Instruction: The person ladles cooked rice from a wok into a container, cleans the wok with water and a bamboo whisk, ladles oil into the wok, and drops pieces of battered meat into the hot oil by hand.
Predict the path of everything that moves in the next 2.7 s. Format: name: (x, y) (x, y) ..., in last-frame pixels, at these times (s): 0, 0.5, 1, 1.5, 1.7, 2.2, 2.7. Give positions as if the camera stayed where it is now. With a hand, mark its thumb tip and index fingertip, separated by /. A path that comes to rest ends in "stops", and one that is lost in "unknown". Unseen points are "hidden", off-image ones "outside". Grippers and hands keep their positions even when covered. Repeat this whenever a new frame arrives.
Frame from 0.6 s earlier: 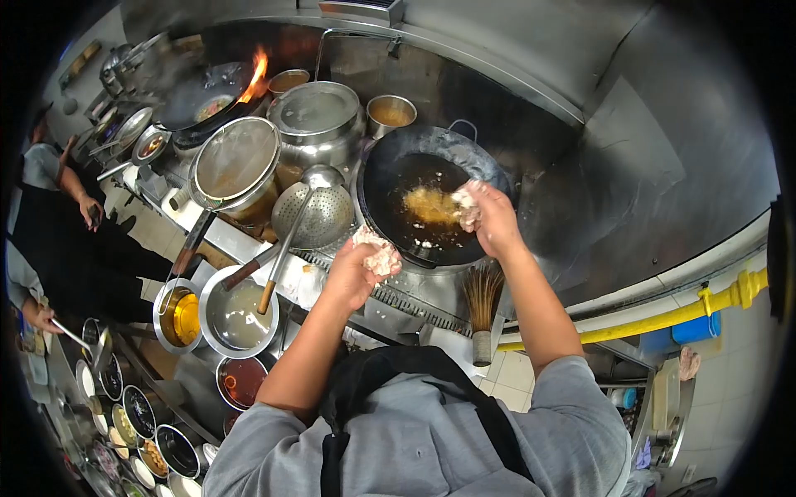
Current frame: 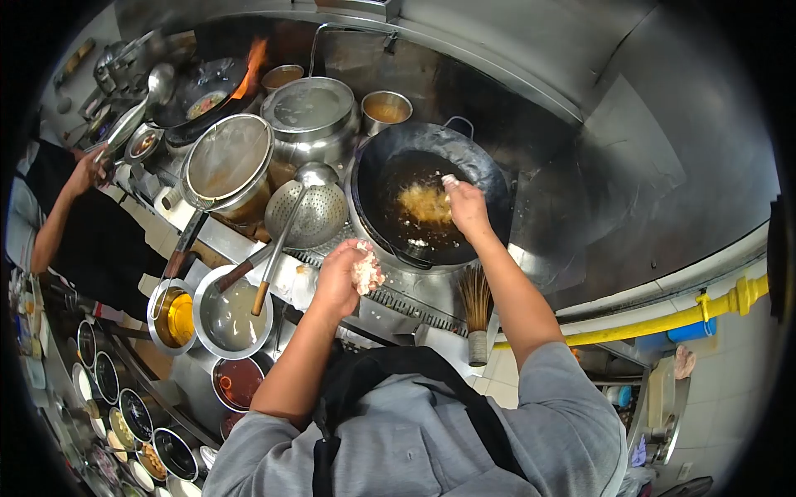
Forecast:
clump of battered meat: (366, 270) (368, 253) (407, 245) (403, 249) (404, 257) (378, 250) (374, 256)
small portion of battered meat: (449, 184) (434, 206) hidden hidden hidden hidden hidden
small portion of battered meat: hidden hidden hidden hidden hidden (440, 233) (474, 215)
left hand: (361, 256)/(369, 243) (362, 255)/(370, 242) (403, 246)/(404, 235) (412, 257)/(401, 240) (416, 264)/(411, 247) (391, 254)/(386, 239) (363, 235)/(373, 237)
right hand: (444, 183)/(448, 190) (435, 212)/(439, 210) (428, 254)/(424, 234) (426, 264)/(415, 247) (428, 265)/(414, 243) (439, 241)/(432, 223) (478, 211)/(471, 202)

